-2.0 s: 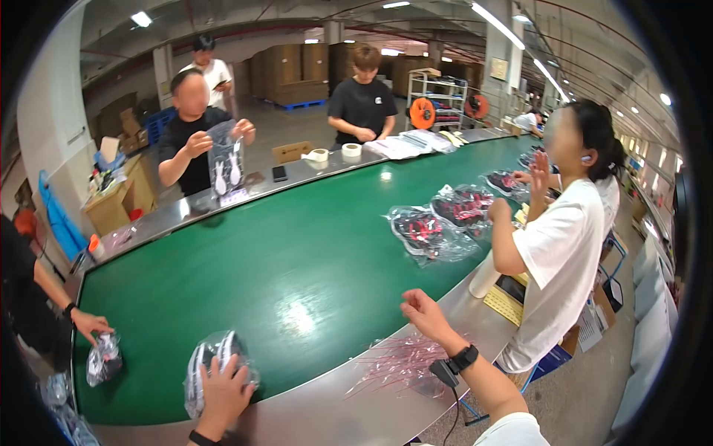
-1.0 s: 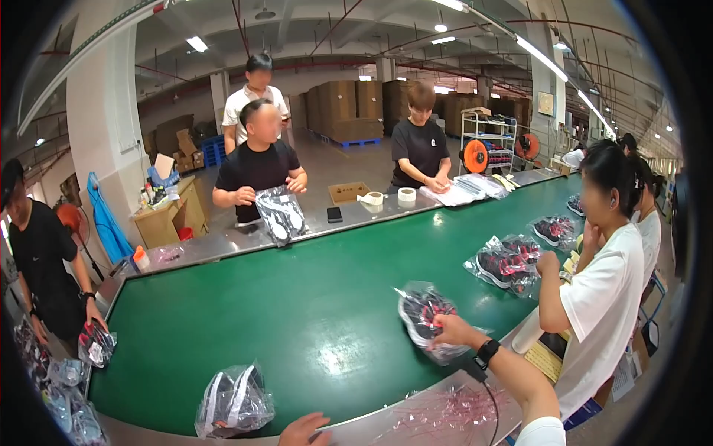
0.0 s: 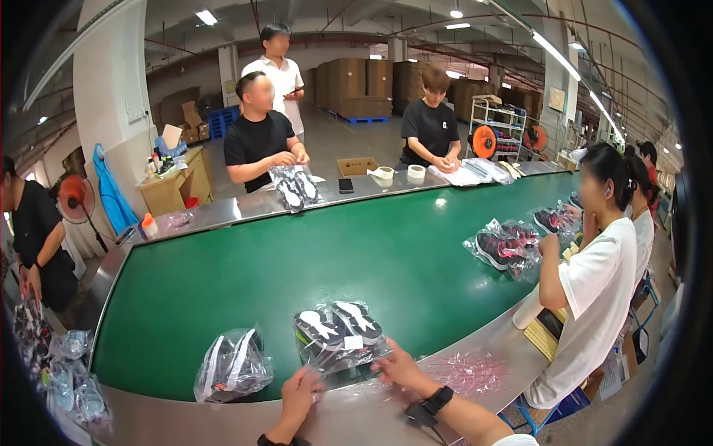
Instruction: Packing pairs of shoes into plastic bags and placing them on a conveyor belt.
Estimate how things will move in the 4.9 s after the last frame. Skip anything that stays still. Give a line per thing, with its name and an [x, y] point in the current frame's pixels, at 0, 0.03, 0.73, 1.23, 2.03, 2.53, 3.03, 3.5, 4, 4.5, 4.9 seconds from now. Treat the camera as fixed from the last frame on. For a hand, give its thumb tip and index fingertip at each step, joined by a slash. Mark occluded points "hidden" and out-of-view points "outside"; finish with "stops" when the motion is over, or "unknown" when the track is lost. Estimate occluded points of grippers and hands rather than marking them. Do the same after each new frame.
bagged pair of black sneakers: [339, 332] [336, 333] [323, 343] [315, 345] [312, 347] [313, 344] [313, 340] [294, 328] hidden hidden hidden
bagged pair of black sneakers: [496, 249] [496, 249] [496, 249] [496, 249] [496, 249] [496, 249] [496, 249] [496, 249] [473, 255] [459, 267] [383, 309]
left hand: [312, 378]/[302, 367] [306, 378]/[301, 369] [309, 412]/[315, 407] [302, 413]/[307, 406] [283, 400]/[281, 394] [284, 353]/[282, 364] [296, 358]/[279, 340] [292, 359]/[281, 328] [283, 347]/[269, 319] [317, 355]/[307, 330] [340, 351]/[333, 335]
right hand: [378, 361]/[384, 341] [382, 359]/[383, 342] [319, 407]/[315, 397] [306, 412]/[302, 407] [427, 374]/[425, 353] [355, 348]/[359, 347] [346, 326]/[352, 308] [401, 319]/[402, 299] [477, 267]/[477, 263] [456, 292]/[454, 283] [387, 326]/[374, 334]

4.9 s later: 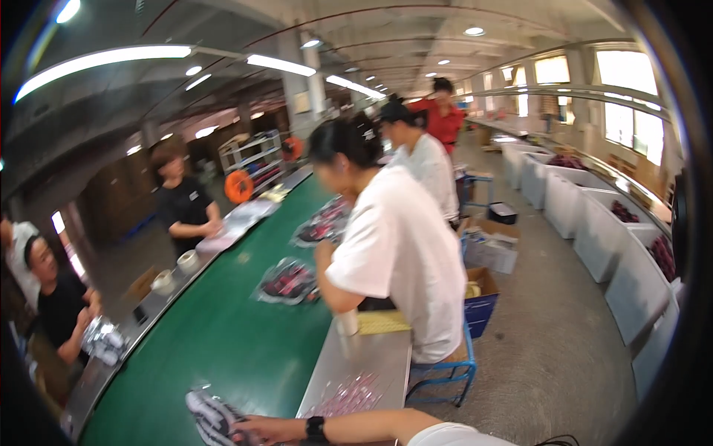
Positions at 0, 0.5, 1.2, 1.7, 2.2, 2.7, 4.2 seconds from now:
bagged pair of black sneakers: [216, 418] outside outside outside outside outside outside
right hand: [240, 423]/[242, 432] outside/[246, 414] [270, 443]/[257, 436] outside outside outside outside

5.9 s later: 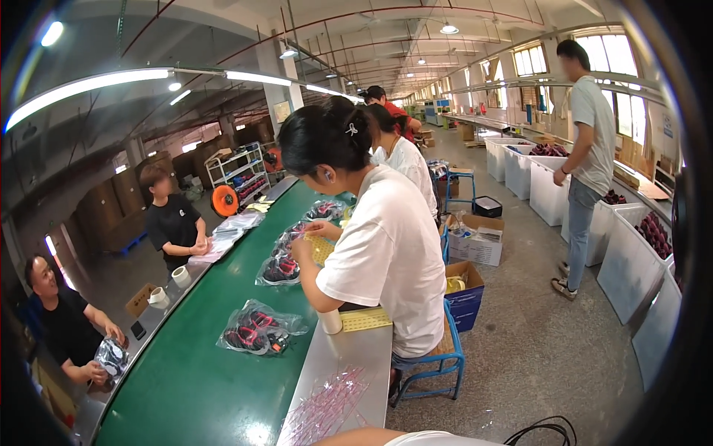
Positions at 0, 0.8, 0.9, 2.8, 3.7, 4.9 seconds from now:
bagged pair of black sneakers: [260, 329] [260, 329] [260, 329] [232, 442] outside hidden
right hand: outside [243, 393]/[236, 379] [247, 384]/[240, 369] [276, 440]/[263, 428] outside [281, 439]/[278, 438]

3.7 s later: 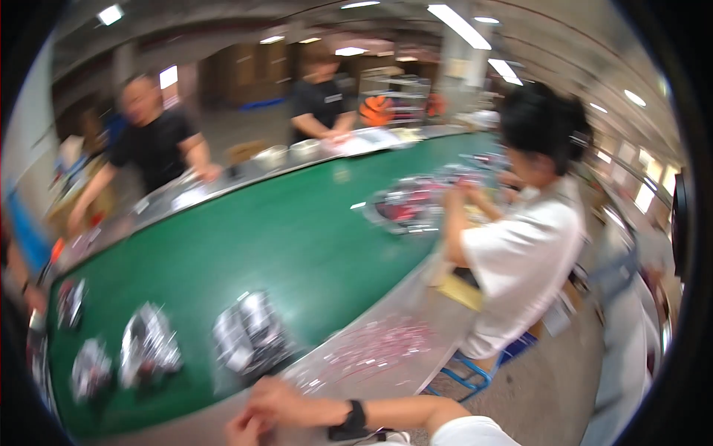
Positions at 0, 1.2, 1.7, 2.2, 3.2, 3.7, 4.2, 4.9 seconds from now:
bagged pair of black sneakers: [252, 336] hidden hidden hidden [202, 364] [210, 359] [182, 355] [151, 348]
bunch of pink plastic strips: [373, 346] [373, 346] [373, 346] [373, 346] [373, 346] [373, 346] [373, 346] [357, 350]
right hand: [260, 417]/[258, 411] [331, 362]/[327, 359] [297, 374]/[291, 362] [271, 371]/[250, 356] [222, 361]/[226, 364] [227, 330]/[226, 313] [256, 331]/[264, 323] [382, 332]/[378, 322]

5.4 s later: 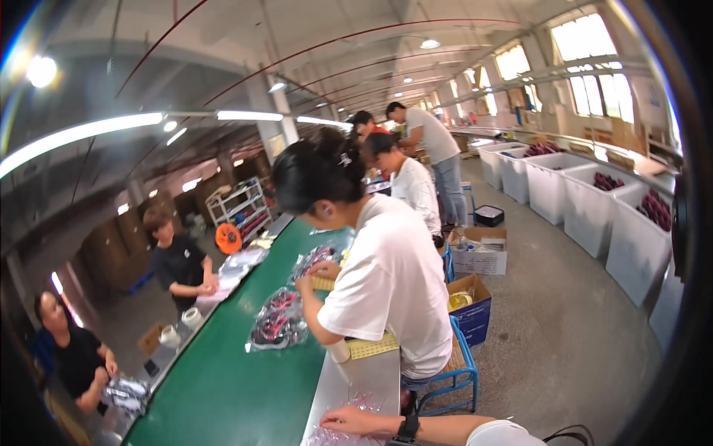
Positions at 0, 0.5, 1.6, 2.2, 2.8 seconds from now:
bunch of pink plastic strips: [345, 424] [332, 443] outside outside hidden
left hand: outside [187, 440]/[182, 433] outside outside unknown
right hand: [325, 428]/[322, 425] [343, 414]/[339, 411] outside outside outside

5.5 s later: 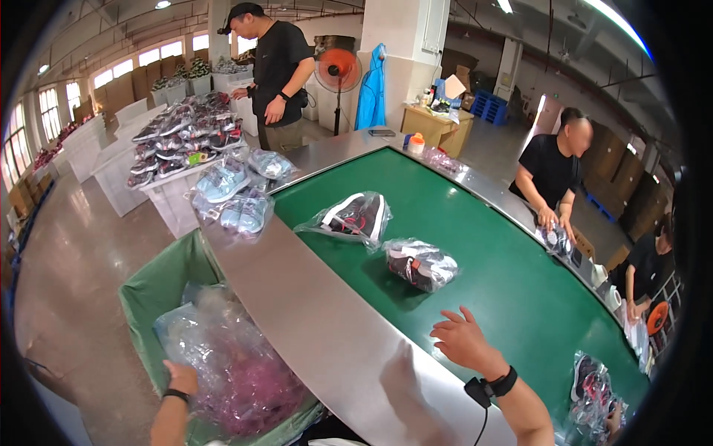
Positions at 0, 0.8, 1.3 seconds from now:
left hand: [210, 371]/[201, 356] [299, 229]/[300, 219] [315, 201]/[313, 207]
right hand: [438, 340]/[433, 329] [372, 236]/[373, 234] [386, 205]/[388, 210]

